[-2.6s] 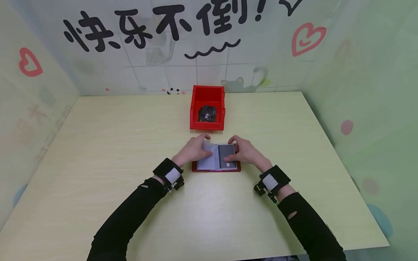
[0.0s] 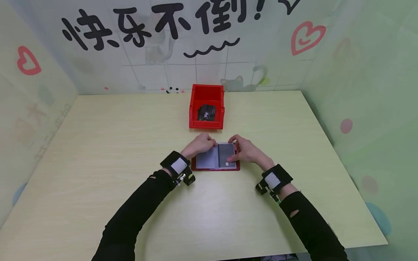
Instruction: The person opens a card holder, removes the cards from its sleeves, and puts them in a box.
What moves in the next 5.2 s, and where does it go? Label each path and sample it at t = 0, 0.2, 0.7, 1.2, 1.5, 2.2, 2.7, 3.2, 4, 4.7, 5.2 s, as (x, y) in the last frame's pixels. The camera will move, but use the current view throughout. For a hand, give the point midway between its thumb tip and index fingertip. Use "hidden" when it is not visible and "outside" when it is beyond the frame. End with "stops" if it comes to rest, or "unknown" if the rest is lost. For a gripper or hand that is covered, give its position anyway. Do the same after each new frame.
black card with chip: (226, 156) (226, 156) (226, 156) (226, 155) (226, 155) (221, 155) (219, 154) (213, 153) (208, 140) (206, 117) (208, 110)
left hand: (212, 146) (212, 145) (213, 149) (214, 150) (214, 150) (210, 149) (211, 148) (209, 149) (205, 135) (201, 115) (203, 113)

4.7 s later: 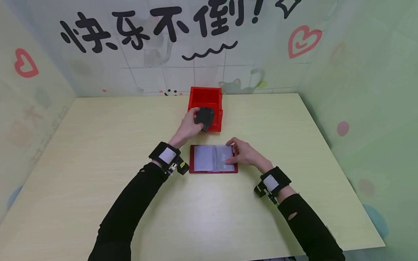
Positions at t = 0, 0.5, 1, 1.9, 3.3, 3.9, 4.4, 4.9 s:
black card with chip: (204, 120) (206, 112) (208, 111) (205, 113) stops
left hand: (199, 117) (202, 115) (204, 115) (208, 122) (213, 147) (211, 150) (204, 148) (211, 151)

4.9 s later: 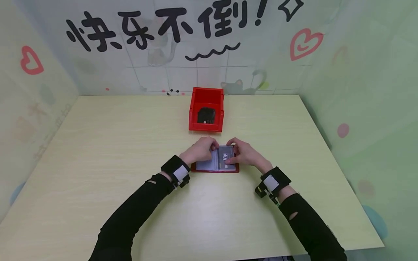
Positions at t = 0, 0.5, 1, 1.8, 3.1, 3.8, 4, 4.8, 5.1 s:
black VIP card: (227, 158) (227, 158) (227, 158) (226, 158) (226, 158) (225, 157) (225, 157) (215, 156) (211, 156)
left hand: (212, 150) (213, 147) (214, 146) (214, 148) (214, 147) (214, 154) (214, 154) (207, 153) (204, 153)

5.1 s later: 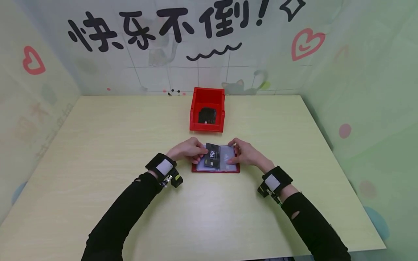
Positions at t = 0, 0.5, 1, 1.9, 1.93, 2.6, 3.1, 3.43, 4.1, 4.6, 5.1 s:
black VIP card: (212, 156) (205, 151) (204, 133) (208, 112) (208, 111) (211, 113) (209, 114) (208, 115) stops
left hand: (205, 153) (200, 147) (199, 130) (203, 116) (204, 116) (208, 118) (210, 122) (212, 123) (212, 123) (215, 142) (219, 143)

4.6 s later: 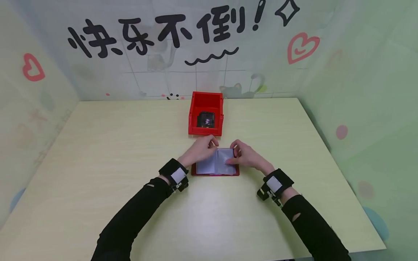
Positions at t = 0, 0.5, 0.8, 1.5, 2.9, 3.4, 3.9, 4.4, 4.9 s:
red card holder with clear sleeves: (216, 162) (216, 162) (216, 162) (216, 162) (215, 162) (216, 162) (217, 167) (218, 173) (218, 171)
black VIP card: hidden (227, 162) (227, 162) (227, 162) (227, 162) (227, 161) (228, 165) (229, 171) (229, 169)
left hand: (215, 145) (219, 146) (210, 146) (213, 152) (217, 150) (215, 151) (217, 156) (216, 161) (216, 161)
right hand: (225, 154) (223, 157) (222, 156) (224, 156) (225, 156) (225, 155) (225, 159) (226, 163) (226, 162)

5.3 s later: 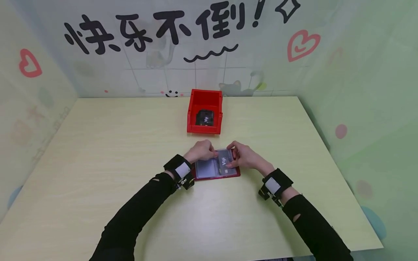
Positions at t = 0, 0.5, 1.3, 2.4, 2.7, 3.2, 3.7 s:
black VIP card: (226, 162) (221, 161) (209, 159) (200, 135) (201, 125) (205, 117) (206, 115)
left hand: (214, 155) (211, 151) (203, 150) (195, 127) (196, 122) (201, 117) (205, 118)

